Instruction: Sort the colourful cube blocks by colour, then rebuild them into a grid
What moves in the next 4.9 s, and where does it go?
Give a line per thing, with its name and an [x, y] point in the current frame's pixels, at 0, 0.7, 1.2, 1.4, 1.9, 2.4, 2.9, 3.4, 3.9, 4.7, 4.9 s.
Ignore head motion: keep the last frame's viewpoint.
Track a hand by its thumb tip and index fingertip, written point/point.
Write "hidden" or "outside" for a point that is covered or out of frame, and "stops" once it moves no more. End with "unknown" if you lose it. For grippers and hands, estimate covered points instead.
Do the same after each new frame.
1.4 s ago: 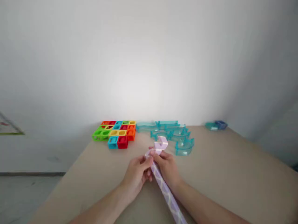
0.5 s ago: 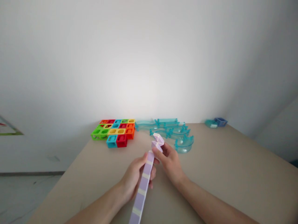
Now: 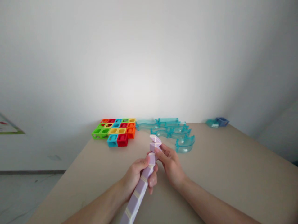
purple and white snake puzzle: [143, 179] [141, 180] [145, 181] [146, 181] [147, 180] [142, 180] [135, 180] [133, 187] [136, 178] [151, 183] [150, 189]
left hand: [151, 156]/[158, 169] [151, 150]/[154, 164] [154, 153]/[155, 166] [154, 154]/[156, 167] [155, 155]/[156, 167] [153, 154]/[151, 166] [148, 148]/[146, 160] [149, 154]/[146, 166] [146, 146]/[147, 157] [158, 163]/[160, 179] [162, 167]/[164, 179]
right hand: [155, 149]/[151, 148] [152, 151]/[151, 142] [153, 147]/[154, 150] [155, 146]/[158, 152] [160, 141]/[162, 152] [162, 144]/[162, 143] [156, 154]/[151, 147] [150, 153]/[156, 158] [151, 156]/[150, 149] [151, 154]/[157, 168] [151, 155]/[160, 171]

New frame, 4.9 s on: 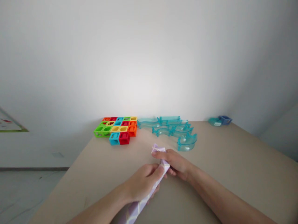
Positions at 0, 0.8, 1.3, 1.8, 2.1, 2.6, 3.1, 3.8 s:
purple and white snake puzzle: [153, 187] [136, 181] [135, 180] [142, 180] [143, 180] [141, 182] [140, 185] [137, 188]
left hand: [164, 165]/[166, 177] [147, 150]/[150, 162] [147, 146]/[153, 161] [148, 146]/[152, 159] [150, 148]/[153, 162] [155, 155]/[155, 166] [154, 158]/[155, 169] [157, 158]/[154, 168]
right hand: [153, 153]/[162, 168] [158, 146]/[153, 146] [155, 147]/[156, 154] [157, 142]/[157, 159] [156, 145]/[154, 158] [156, 147]/[158, 163] [162, 142]/[160, 146] [154, 145]/[158, 156]

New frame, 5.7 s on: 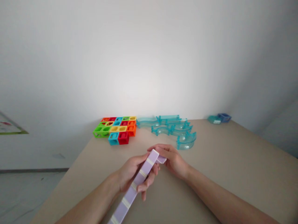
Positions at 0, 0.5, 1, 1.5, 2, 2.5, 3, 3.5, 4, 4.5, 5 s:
purple and white snake puzzle: [136, 185] [133, 184] [135, 189] [140, 191] [135, 188] [132, 186] stops
left hand: [151, 151]/[157, 173] [149, 148]/[150, 162] [154, 155]/[155, 171] [159, 157]/[157, 172] [158, 158]/[160, 159] [150, 152]/[154, 163] [151, 150]/[153, 167] [154, 155]/[152, 173] [155, 153]/[152, 163] [152, 148]/[153, 163] [150, 152]/[150, 170]
right hand: [156, 147]/[149, 153] [151, 153]/[153, 152] [160, 142]/[160, 155] [151, 146]/[154, 158] [157, 144]/[153, 141] [156, 145]/[161, 156] [155, 145]/[157, 159] [154, 148]/[160, 159] [153, 148]/[158, 158] [151, 155]/[155, 154] [160, 157]/[158, 151]

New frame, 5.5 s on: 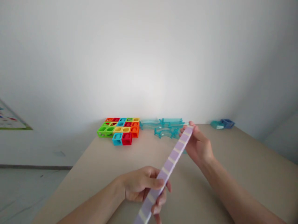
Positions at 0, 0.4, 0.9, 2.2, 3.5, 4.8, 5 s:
purple and white snake puzzle: [163, 177] [169, 161] [178, 159] [191, 152] stops
curved teal track piece: [192, 146] [192, 146] [192, 146] [178, 147] [159, 138] [161, 141] [162, 141]
wavy teal track piece: [150, 124] [150, 124] [150, 124] [150, 124] [147, 121] [155, 128] [154, 127]
left hand: [163, 179]/[171, 191] [163, 176]/[161, 176] [157, 167]/[159, 162] [158, 134]/[161, 130] [149, 126]/[149, 129] [156, 132]/[155, 123] [156, 133]/[154, 123]
right hand: [195, 126]/[191, 124] [207, 124]/[206, 128] [222, 133]/[233, 133] [173, 137]/[176, 132] [164, 133]/[159, 126] [160, 134]/[158, 130] [162, 133]/[160, 126]

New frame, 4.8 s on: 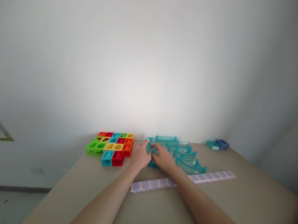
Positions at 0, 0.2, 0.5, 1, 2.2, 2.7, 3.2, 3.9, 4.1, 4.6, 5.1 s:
wavy teal track piece: [149, 147] [148, 146] [141, 146] [137, 150] hidden hidden hidden hidden hidden hidden hidden
straight teal track piece: [167, 138] [167, 138] [167, 138] [167, 138] [165, 148] hidden hidden hidden hidden hidden hidden
wavy teal track piece: [186, 156] [186, 156] [186, 156] [186, 156] [186, 156] [186, 156] [186, 156] [186, 151] [169, 141] [155, 139] [164, 143]
left hand: [149, 151]/[149, 140] [149, 152]/[148, 140] [147, 152]/[143, 141] [163, 162]/[163, 148] [153, 157]/[156, 144] [158, 157]/[154, 137] [149, 148]/[153, 145] [144, 152]/[153, 143] [151, 149]/[152, 138] [147, 144]/[150, 139] [151, 153]/[148, 138]
right hand: [154, 153]/[151, 148] [156, 153]/[154, 144] [161, 147]/[160, 142] [178, 146]/[174, 146] [172, 147]/[168, 144] [166, 145]/[163, 142] [164, 144]/[163, 146] [186, 149]/[182, 147] [178, 141]/[174, 138] [164, 147]/[159, 137] [196, 165]/[190, 160]

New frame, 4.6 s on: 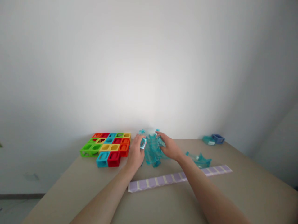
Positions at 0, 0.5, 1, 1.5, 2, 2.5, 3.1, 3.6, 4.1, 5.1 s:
purple and white snake puzzle: [181, 177] [181, 177] [181, 177] [181, 177] [181, 177] [181, 177] [187, 176] [210, 172] [213, 170] [213, 170]
grid of colourful cube blocks: [108, 147] [108, 147] [108, 147] [108, 147] [108, 147] [108, 147] [105, 149] [103, 151] [103, 151] [118, 218]
curved teal track piece: [199, 161] [193, 162] [160, 137] [157, 143] [159, 145] [162, 148] stops
wavy teal track piece: [151, 137] [161, 141] hidden hidden hidden hidden hidden hidden hidden hidden
left hand: [143, 143]/[146, 138] [148, 151]/[145, 137] [141, 152]/[144, 136] [150, 155]/[152, 147] [155, 158]/[154, 143] [117, 150]/[117, 141] [106, 153]/[106, 153] [103, 156]/[103, 155] [104, 156]/[103, 156] unknown
right hand: [161, 145]/[155, 135] [193, 161]/[188, 156] [169, 137]/[166, 132] [161, 138]/[163, 136] [164, 138]/[163, 137] [133, 185]/[129, 177] [166, 178]/[159, 173] [167, 168]/[158, 157] [141, 156]/[141, 152] [149, 176]/[146, 172]

